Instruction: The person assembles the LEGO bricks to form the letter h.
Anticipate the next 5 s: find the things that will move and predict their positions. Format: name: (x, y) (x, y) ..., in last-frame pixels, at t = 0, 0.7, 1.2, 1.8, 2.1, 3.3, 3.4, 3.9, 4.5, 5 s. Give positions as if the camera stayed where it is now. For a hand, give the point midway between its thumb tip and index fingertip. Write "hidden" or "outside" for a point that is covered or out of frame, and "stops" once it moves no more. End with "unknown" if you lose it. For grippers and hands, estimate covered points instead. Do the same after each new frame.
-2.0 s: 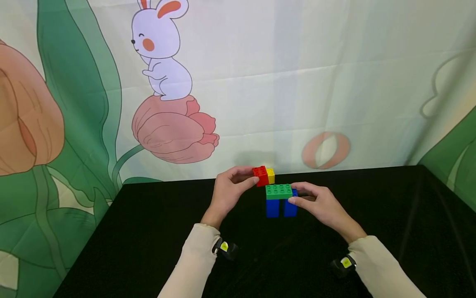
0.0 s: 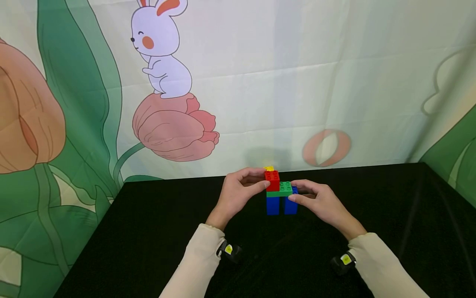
left hand: (265, 175) (266, 176) (265, 177) (266, 177) (266, 177) (265, 177) (265, 177) (259, 169) stops

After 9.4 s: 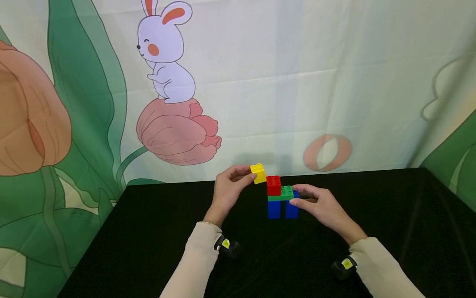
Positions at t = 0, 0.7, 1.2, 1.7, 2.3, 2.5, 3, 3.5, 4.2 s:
yellow LEGO brick: (258, 173) (261, 166) (267, 168) (271, 171) (273, 172) stops
left hand: (252, 170) (254, 163) (260, 165) (264, 168) (265, 169) stops

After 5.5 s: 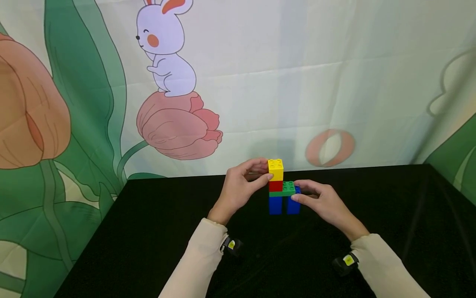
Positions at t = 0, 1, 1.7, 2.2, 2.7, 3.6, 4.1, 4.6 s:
red LEGO brick: (276, 186) (276, 186) (276, 186) (276, 186) (275, 184) (272, 176) (270, 172) (269, 171)
yellow LEGO brick: (276, 170) (276, 169) (276, 169) (276, 169) (275, 168) (272, 159) (269, 156) (268, 156)
left hand: (268, 167) (268, 180) (268, 187) (268, 188) (268, 187) (266, 183) stops

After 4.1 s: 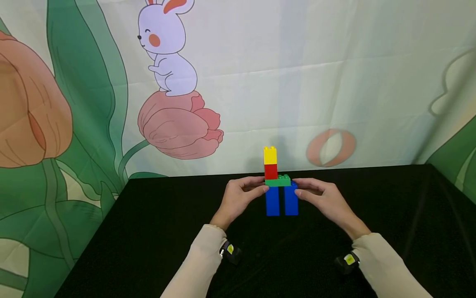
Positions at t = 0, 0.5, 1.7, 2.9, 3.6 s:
yellow LEGO brick: (270, 156) (268, 155) (265, 159) (264, 165) (265, 166)

